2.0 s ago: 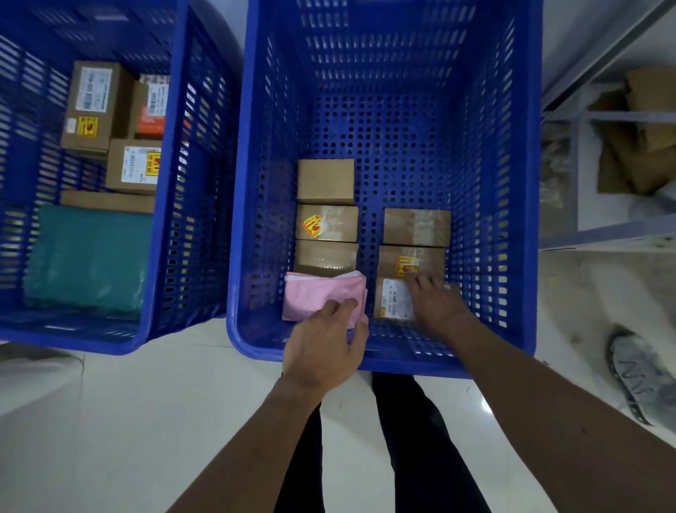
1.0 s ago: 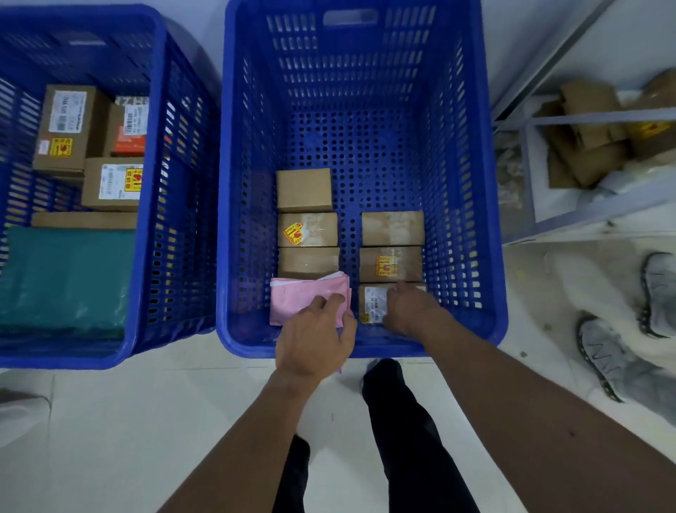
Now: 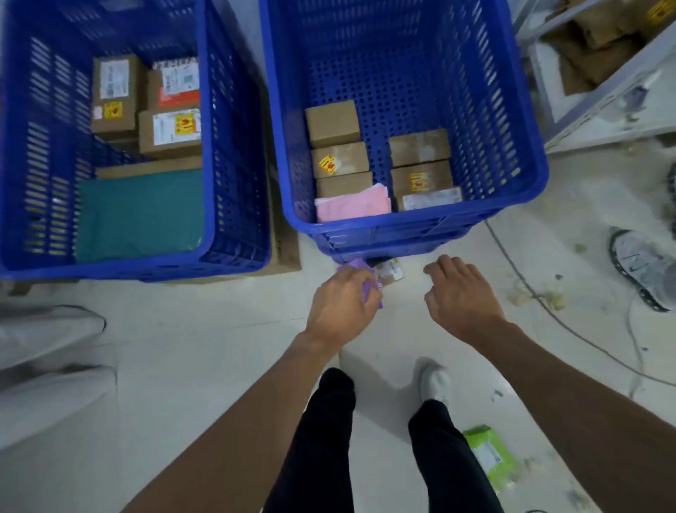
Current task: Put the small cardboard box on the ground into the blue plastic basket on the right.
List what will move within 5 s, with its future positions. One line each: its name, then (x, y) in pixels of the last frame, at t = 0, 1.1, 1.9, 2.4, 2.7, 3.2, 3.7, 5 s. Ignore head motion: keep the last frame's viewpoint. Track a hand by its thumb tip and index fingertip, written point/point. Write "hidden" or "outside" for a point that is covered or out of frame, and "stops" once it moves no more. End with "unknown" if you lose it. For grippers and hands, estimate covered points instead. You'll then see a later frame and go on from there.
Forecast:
small cardboard box with handwritten white label: (389, 272) hidden (391, 326) (444, 404) (477, 434) (480, 339) (425, 207) (418, 156)
left hand: (373, 285)/(371, 284) (344, 305)/(344, 306) (333, 359)/(337, 355) (368, 440)/(368, 427) (379, 453)/(376, 437) (367, 340)/(375, 349) (332, 205)/(344, 218) (364, 167)/(364, 173)
right hand: (438, 296)/(435, 278) (382, 287)/(373, 264) (381, 345)/(406, 306) (439, 441)/(470, 355) (472, 486)/(499, 374) (474, 377)/(503, 284) (425, 249)/(452, 168) (423, 170)/(411, 150)

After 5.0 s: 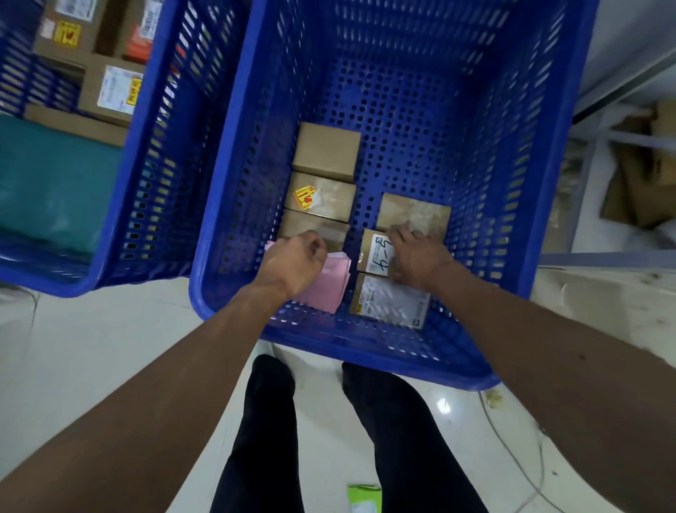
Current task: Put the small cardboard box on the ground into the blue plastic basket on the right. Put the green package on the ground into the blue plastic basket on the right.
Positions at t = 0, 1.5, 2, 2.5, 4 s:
small cardboard box with handwritten white label: (387, 255) (401, 257) stops
lime green package with white label: (365, 500) (365, 500) (365, 500) (365, 500) outside
left hand: (318, 247)/(320, 248) outside outside outside outside
right hand: (393, 261)/(391, 229) outside outside outside outside

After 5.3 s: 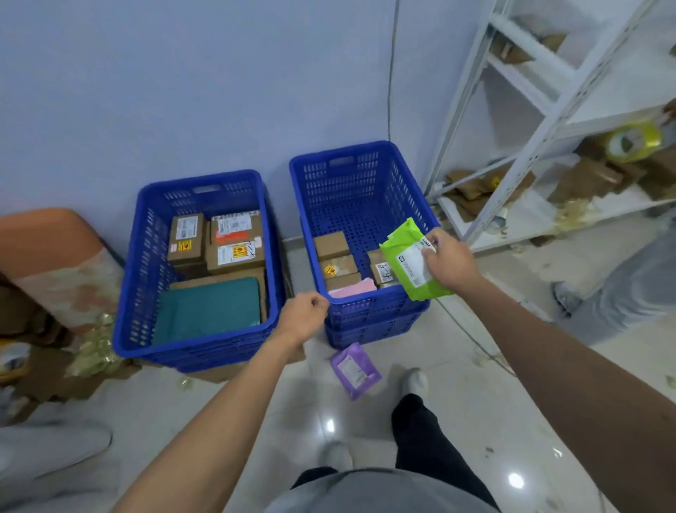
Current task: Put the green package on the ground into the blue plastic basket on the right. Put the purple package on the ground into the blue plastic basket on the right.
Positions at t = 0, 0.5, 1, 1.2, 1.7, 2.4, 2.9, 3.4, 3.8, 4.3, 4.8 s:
lime green package with white label: (415, 262) (369, 233) (343, 254) (337, 264) (342, 271) (341, 277) stops
left hand: (321, 303)/(327, 313) (324, 251)/(330, 258) (330, 244)/(329, 248) (325, 246)/(323, 246) (321, 245)/(324, 237) (322, 247)/(323, 237) (334, 249)/(323, 229) (323, 265)/(306, 261) (314, 329)/(307, 326) (330, 378)/(331, 378) (334, 392)/(335, 394)
right hand: (426, 249)/(427, 247) (382, 233)/(373, 235) (354, 251)/(350, 257) (347, 259)/(341, 263) (348, 272)/(343, 262) (349, 272)/(351, 267) (368, 251)/(367, 245) (380, 252)/(382, 248) (391, 303)/(396, 297) (391, 356)/(396, 348) (366, 375)/(376, 370)

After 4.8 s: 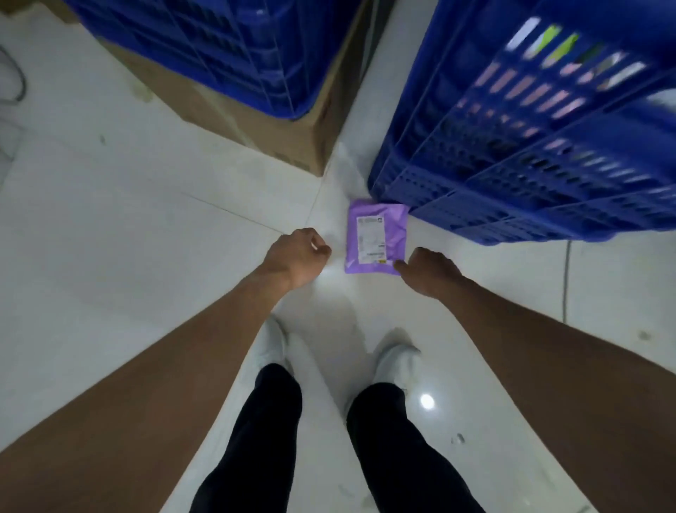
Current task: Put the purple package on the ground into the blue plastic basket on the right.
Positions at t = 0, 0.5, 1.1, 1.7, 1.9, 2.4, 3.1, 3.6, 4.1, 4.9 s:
purple package with white label: (376, 238) (374, 234) (385, 244) (484, 233) hidden hidden hidden hidden outside (533, 19)
left hand: (325, 248)/(323, 251) (326, 240)/(324, 242) (317, 236)/(312, 237) (203, 243)/(222, 249) unknown
right hand: (396, 260)/(415, 264) (369, 243)/(400, 246) (396, 249)/(401, 251) (567, 311)/(521, 298) unknown

